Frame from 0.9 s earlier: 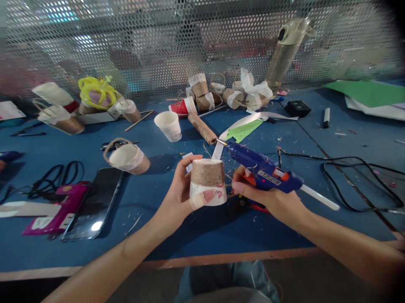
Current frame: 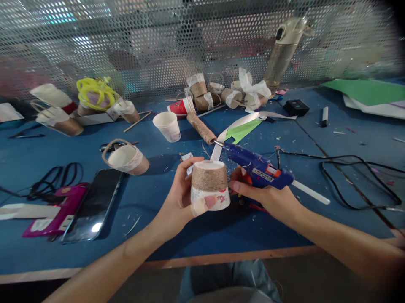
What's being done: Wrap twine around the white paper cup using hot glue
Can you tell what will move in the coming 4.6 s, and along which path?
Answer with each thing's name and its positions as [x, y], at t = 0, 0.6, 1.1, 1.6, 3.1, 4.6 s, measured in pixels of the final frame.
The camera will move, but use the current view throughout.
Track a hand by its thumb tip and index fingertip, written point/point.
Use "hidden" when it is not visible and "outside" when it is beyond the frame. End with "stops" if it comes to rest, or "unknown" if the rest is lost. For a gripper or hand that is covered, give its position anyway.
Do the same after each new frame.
twine-wrapped white paper cup: [210, 186] [209, 180] [186, 167] [191, 173] stops
blue hot glue gun: [256, 167] [253, 170] [274, 172] [270, 194] [264, 194] [261, 191]
left hand: [213, 200]/[201, 163] [221, 197]/[206, 155] [180, 176]/[195, 157] [188, 186]/[188, 154] [188, 181]/[188, 154] [181, 177]/[184, 150]
right hand: [228, 184]/[236, 183] [225, 189]/[240, 179] [237, 187]/[251, 182] [245, 196]/[260, 201] [249, 196]/[264, 198] [250, 193]/[265, 195]

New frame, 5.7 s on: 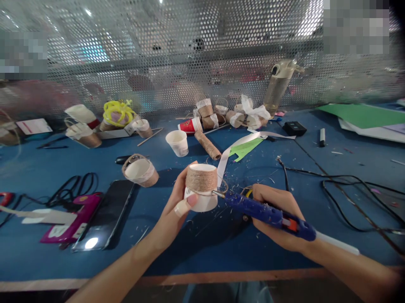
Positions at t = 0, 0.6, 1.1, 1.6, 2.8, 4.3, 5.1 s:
twine-wrapped white paper cup: [202, 188] [202, 186] [200, 185] [215, 194] [209, 195] [218, 205] [216, 197]
blue hot glue gun: [268, 213] [268, 212] [273, 198] [266, 188] [277, 188] [261, 187] [262, 186]
left hand: [192, 192]/[194, 166] [190, 187]/[197, 167] [189, 186]/[193, 164] [208, 202]/[205, 170] [213, 201]/[203, 173] [217, 217]/[211, 179] [217, 210]/[209, 169]
right hand: [253, 216]/[267, 215] [253, 214]/[268, 215] [253, 200]/[266, 206] [235, 201]/[241, 194] [242, 196]/[253, 196] [234, 201]/[245, 197] [234, 199]/[245, 196]

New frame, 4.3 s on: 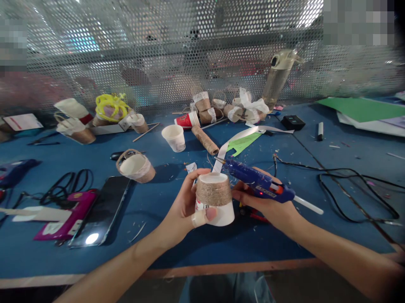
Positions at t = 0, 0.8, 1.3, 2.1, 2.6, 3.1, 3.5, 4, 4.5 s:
twine-wrapped white paper cup: [215, 199] [212, 192] [213, 194] [200, 189] [199, 185] [196, 185] [196, 186] [199, 183] [198, 183]
blue hot glue gun: [258, 181] [259, 180] [255, 184] [272, 174] [289, 192] [274, 202] [270, 208] [268, 212] [265, 214]
roll of jute twine: [205, 140] [205, 140] [205, 140] [205, 140] [219, 136] stops
left hand: [213, 211]/[208, 174] [214, 205]/[206, 164] [218, 204]/[210, 169] [198, 197]/[200, 164] [195, 193]/[197, 160] [192, 192]/[192, 155] [193, 197]/[195, 158] [195, 195]/[187, 155] [202, 199]/[189, 157]
right hand: [230, 195]/[242, 192] [231, 193]/[242, 190] [230, 195]/[241, 192] [243, 179]/[252, 179] [254, 191]/[264, 193] [248, 199]/[259, 208] [250, 207]/[262, 212] [250, 212]/[264, 213] [249, 209]/[266, 211]

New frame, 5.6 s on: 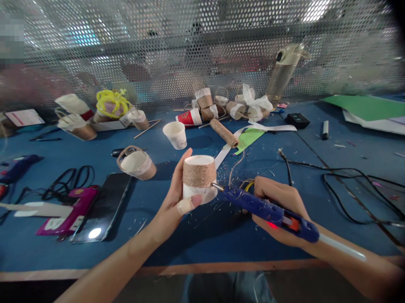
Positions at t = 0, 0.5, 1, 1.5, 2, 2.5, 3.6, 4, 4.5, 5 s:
twine-wrapped white paper cup: [199, 179] [199, 179] [203, 180] [201, 179] [198, 180] [198, 181] [209, 184] [206, 183] [207, 186] [209, 190]
blue hot glue gun: [268, 211] [269, 210] [269, 214] [271, 211] [270, 207] [275, 209] [271, 187] [275, 192] [273, 184] [269, 182]
left hand: [198, 194]/[189, 152] [194, 194]/[189, 155] [202, 197]/[194, 155] [195, 194]/[192, 154] [191, 193]/[191, 155] [192, 195]/[195, 156] [213, 202]/[203, 160] [216, 198]/[200, 160] [217, 202]/[201, 165] [218, 207]/[202, 168]
right hand: [252, 208]/[270, 209] [254, 206]/[271, 209] [253, 211]/[271, 210] [254, 208]/[271, 210] [255, 206]/[273, 209] [257, 208]/[273, 210] [234, 206]/[238, 189] [237, 201]/[245, 198] [241, 195]/[249, 199] [238, 192]/[248, 195]

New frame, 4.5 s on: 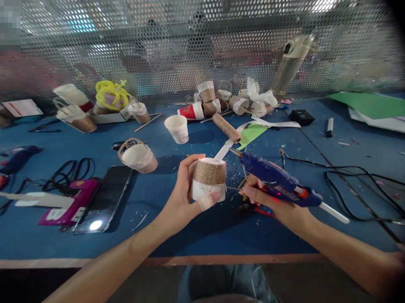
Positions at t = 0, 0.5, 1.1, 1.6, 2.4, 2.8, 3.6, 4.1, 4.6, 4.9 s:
twine-wrapped white paper cup: [209, 180] [212, 184] [214, 188] [216, 189] [219, 187] [225, 184] [226, 182] [225, 182] [226, 179] [231, 168]
blue hot glue gun: [277, 179] [273, 177] [270, 177] [268, 178] [260, 187] [267, 188] [267, 184] [264, 184] [264, 183] [273, 170]
left hand: [220, 196]/[204, 159] [221, 201]/[205, 162] [221, 204]/[211, 164] [221, 206]/[213, 165] [222, 194]/[217, 161] [133, 216]/[138, 215] [125, 193]/[126, 184] [124, 191]/[127, 181] [186, 198]/[203, 195] [202, 175]/[211, 178]
right hand: [244, 190]/[251, 194] [241, 187]/[251, 190] [239, 188]/[252, 189] [235, 189]/[250, 187] [229, 212]/[240, 173] [235, 210]/[243, 170] [235, 204]/[246, 179] [236, 202]/[244, 177] [236, 201]/[245, 165] [241, 190]/[250, 159]

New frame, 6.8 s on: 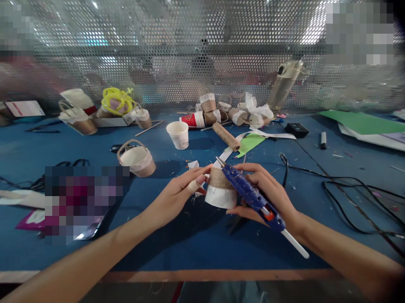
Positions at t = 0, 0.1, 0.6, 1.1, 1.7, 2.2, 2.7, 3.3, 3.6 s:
twine-wrapped white paper cup: [221, 187] [221, 187] [219, 189] [208, 190] [196, 180] [196, 181] [196, 189] [198, 188] [199, 187]
blue hot glue gun: [252, 197] [253, 197] [251, 198] [254, 202] [283, 173] [299, 198] [280, 192] [269, 213] [270, 215]
left hand: [206, 177]/[216, 167] [206, 177]/[215, 166] [200, 172]/[211, 166] [212, 187]/[212, 165] [187, 173]/[201, 152] [189, 171]/[203, 162] [197, 177]/[200, 164] [200, 182]/[201, 161] [199, 183]/[198, 159]
right hand: [231, 215]/[247, 195] [230, 215]/[247, 194] [229, 214]/[245, 195] [230, 211]/[244, 196] [255, 173]/[264, 173] [257, 197]/[271, 194] [252, 194]/[260, 197] [254, 207]/[263, 210] [255, 205]/[265, 210]

